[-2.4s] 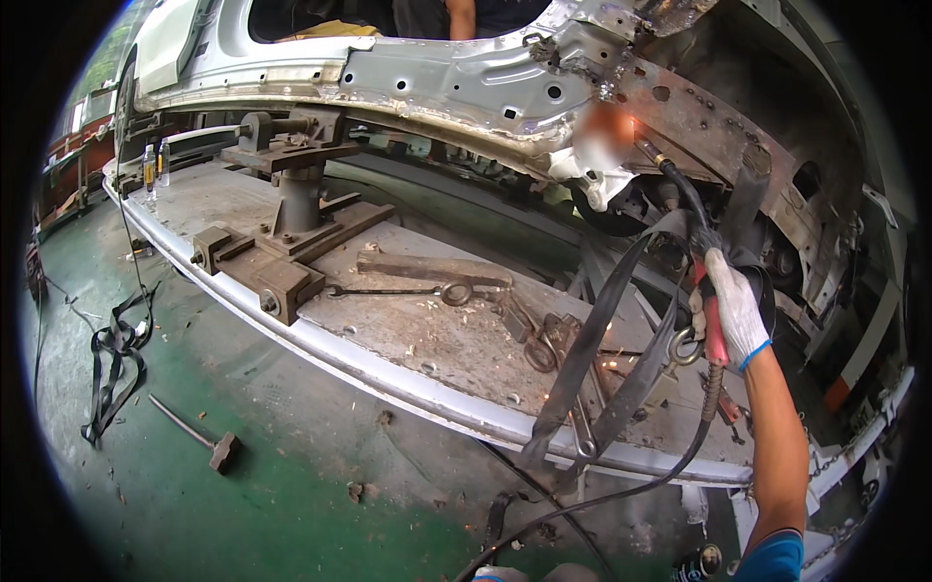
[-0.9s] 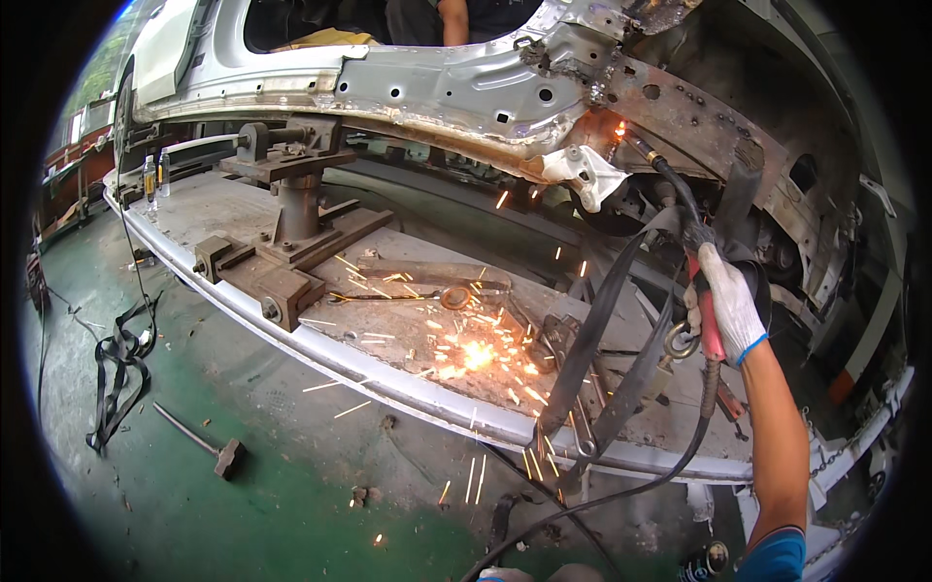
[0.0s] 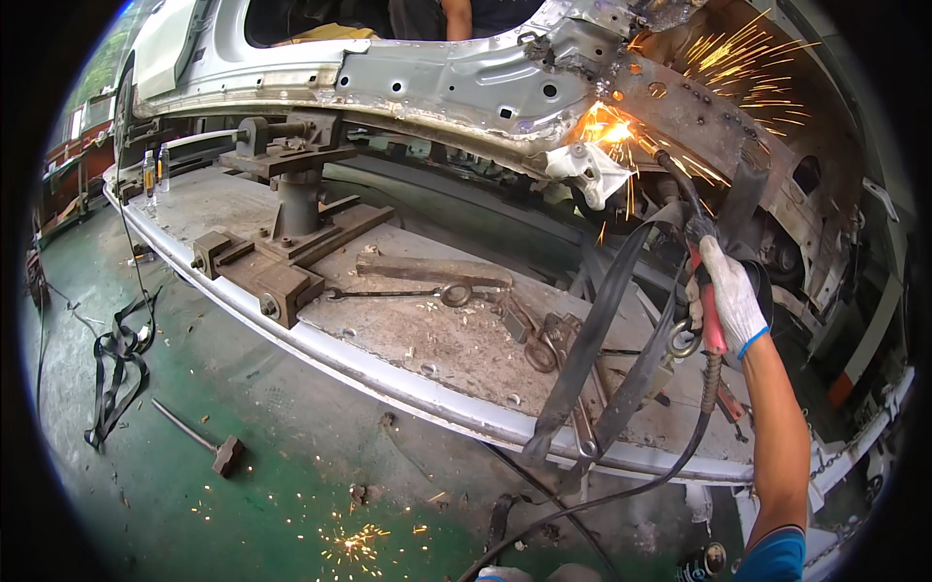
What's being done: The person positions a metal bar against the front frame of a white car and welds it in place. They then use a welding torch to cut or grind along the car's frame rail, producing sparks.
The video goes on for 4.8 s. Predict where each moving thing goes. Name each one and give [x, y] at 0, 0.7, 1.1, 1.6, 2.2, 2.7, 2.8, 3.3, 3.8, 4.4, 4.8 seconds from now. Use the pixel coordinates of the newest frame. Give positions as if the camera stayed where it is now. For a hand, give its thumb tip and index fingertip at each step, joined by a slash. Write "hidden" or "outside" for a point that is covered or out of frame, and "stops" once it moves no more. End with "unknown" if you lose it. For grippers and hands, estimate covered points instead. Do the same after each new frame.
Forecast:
red-handled welding torch: [700, 234] [704, 241] [704, 241] [700, 240] [698, 244] [702, 276] [705, 294] [665, 480] [406, 529] [365, 444] [365, 444]
right hand: [707, 238]/[693, 272] [709, 245]/[694, 272] [708, 244]/[695, 272] [705, 243]/[694, 274] [706, 249]/[691, 277] [708, 289]/[694, 305] [712, 308]/[702, 323] [668, 528]/[665, 470] [432, 555]/[422, 520] [328, 539]/[328, 525] [445, 541]/[440, 528]

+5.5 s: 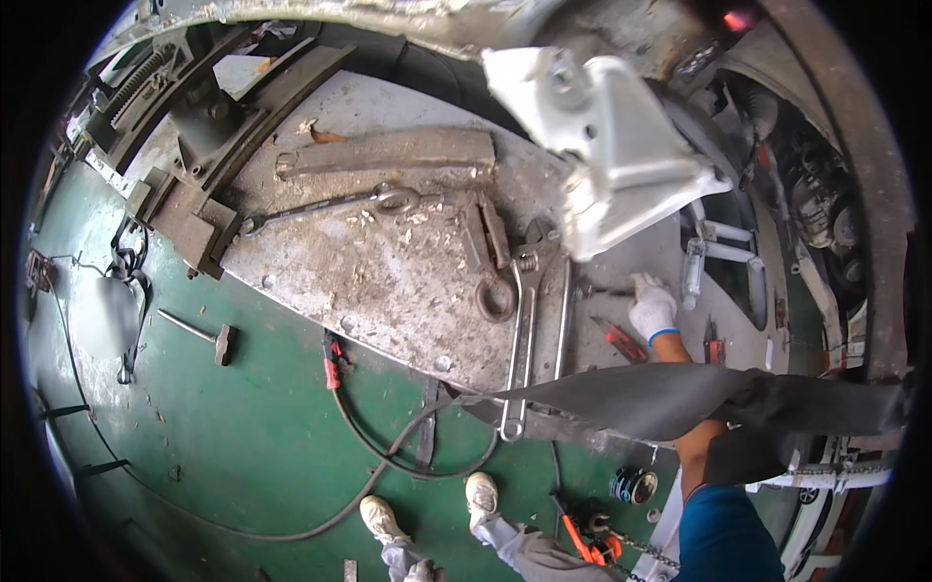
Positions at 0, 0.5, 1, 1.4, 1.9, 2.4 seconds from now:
silver combination wrench: [619, 291] [620, 312] [620, 373] outside hidden outside
left hand: [434, 576]/[427, 572] [440, 575]/[435, 566] [512, 533]/[530, 528] [626, 564]/[595, 466] outside outside
right hand: [631, 303]/[632, 280] [709, 377]/[712, 365] outside [614, 556]/[603, 523] [722, 322]/[686, 319] [784, 320]/[746, 313]

